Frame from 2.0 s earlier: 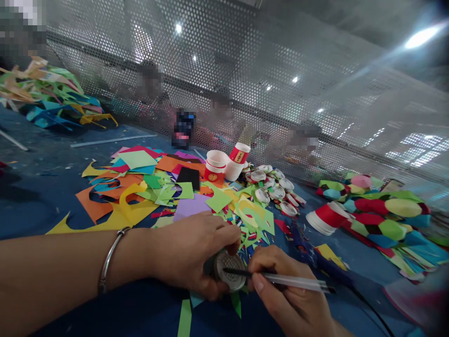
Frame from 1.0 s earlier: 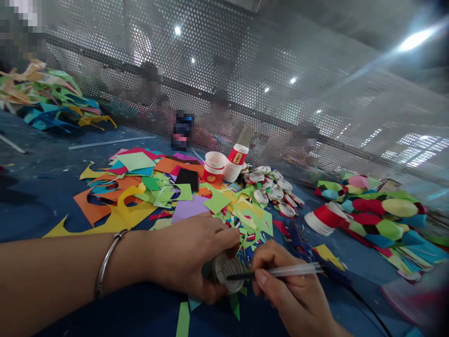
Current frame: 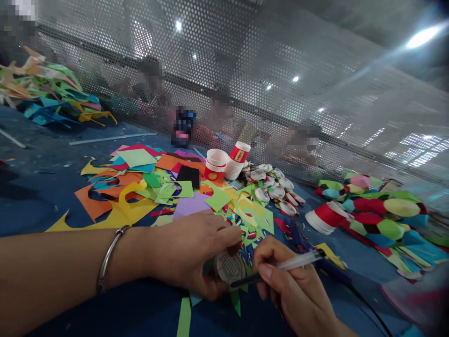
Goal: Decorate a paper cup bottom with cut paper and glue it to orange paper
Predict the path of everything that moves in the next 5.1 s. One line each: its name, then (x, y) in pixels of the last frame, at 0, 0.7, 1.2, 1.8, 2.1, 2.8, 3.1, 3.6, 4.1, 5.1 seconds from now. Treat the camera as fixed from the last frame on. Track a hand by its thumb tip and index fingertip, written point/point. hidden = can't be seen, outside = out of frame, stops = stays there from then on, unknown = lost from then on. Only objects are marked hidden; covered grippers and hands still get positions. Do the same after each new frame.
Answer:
clear pen with black tip: (279, 268) (279, 257) (281, 259) (286, 263) (285, 262) (292, 270) (295, 271) (297, 268) (291, 269) (287, 274)
left hand: (223, 287)/(236, 256) (221, 289)/(234, 257) (222, 288)/(234, 258) (221, 288)/(232, 258) (221, 289)/(231, 259) (222, 289)/(234, 258) (222, 291)/(233, 259) (234, 320)/(228, 255) (222, 312)/(241, 248) (231, 309)/(243, 249)
right hand: (258, 260)/(257, 280) (260, 247)/(259, 269) (259, 249)/(261, 274) (265, 251)/(263, 270) (263, 251)/(261, 269) (266, 254)/(263, 268) (270, 254)/(263, 265) (272, 254)/(263, 257) (265, 257)/(259, 265) (263, 263)/(257, 274)

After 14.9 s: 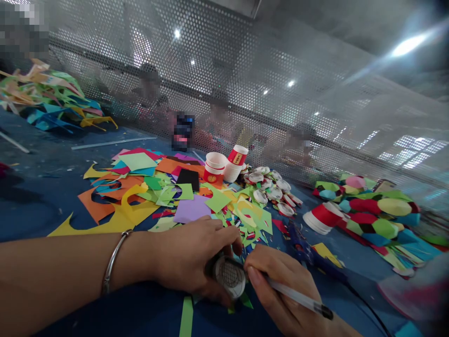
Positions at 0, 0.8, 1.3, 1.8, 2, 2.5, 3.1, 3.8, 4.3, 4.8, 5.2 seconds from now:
clear pen with black tip: (277, 286) (279, 283) (278, 285) (280, 283) (278, 282) (282, 279) (282, 281) (282, 280) (282, 282) stops
right hand: (253, 273)/(246, 281) (258, 270)/(249, 277) (255, 267)/(245, 275) (257, 269)/(247, 276) (256, 267)/(246, 274) (264, 267)/(255, 276) (264, 268)/(256, 277) (262, 266)/(254, 275) (260, 266)/(253, 274) (258, 268)/(248, 275) (259, 268)/(249, 276)

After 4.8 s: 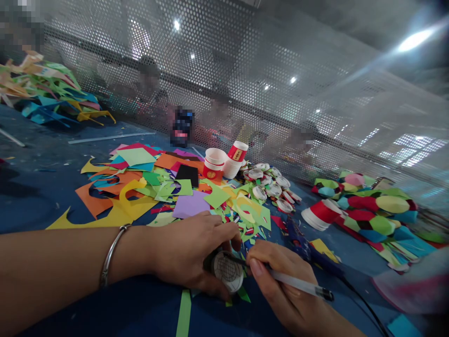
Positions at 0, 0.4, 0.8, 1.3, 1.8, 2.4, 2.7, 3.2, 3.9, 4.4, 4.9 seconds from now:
round paper cup bottom with grid pattern: (228, 271) (228, 270) (228, 271) (228, 271) (228, 271) (223, 256) (216, 255) (219, 260) stops
clear pen with black tip: (278, 276) (276, 276) (275, 275) (279, 278) (282, 275) (309, 275) (302, 273) (282, 270) (274, 270) (274, 279) (274, 284)
left hand: (227, 305)/(239, 253) (226, 305)/(239, 253) (228, 306)/(239, 252) (228, 309)/(238, 253) (227, 309)/(239, 252) (209, 272)/(245, 244) (226, 283)/(236, 228) (221, 283)/(235, 231) (220, 284)/(234, 234) (220, 284)/(235, 236) (221, 284)/(234, 238)
right hand: (257, 262)/(246, 269) (257, 263)/(247, 270) (255, 260)/(246, 267) (262, 263)/(253, 272) (263, 261)/(255, 270) (278, 255)/(267, 257) (272, 256)/(263, 257) (259, 258)/(251, 261) (253, 260)/(245, 264) (252, 267)/(242, 268) (252, 272)/(241, 272)

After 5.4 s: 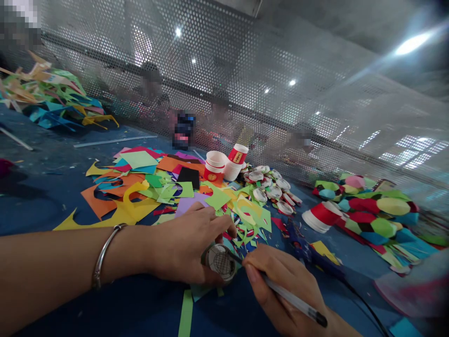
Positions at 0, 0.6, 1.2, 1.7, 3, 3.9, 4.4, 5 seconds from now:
clear pen with black tip: (274, 286) (273, 287) (272, 288) (274, 291) (274, 294) (274, 297) (271, 297) (271, 298)
left hand: (223, 284)/(234, 239) (224, 286)/(235, 241) (223, 289)/(235, 242) (225, 289)/(234, 242) (227, 293)/(232, 246) stops
right hand: (253, 273)/(241, 271) (252, 272)/(241, 271) (251, 274)/(241, 274) (251, 275)/(241, 274) (252, 278)/(240, 278) stops

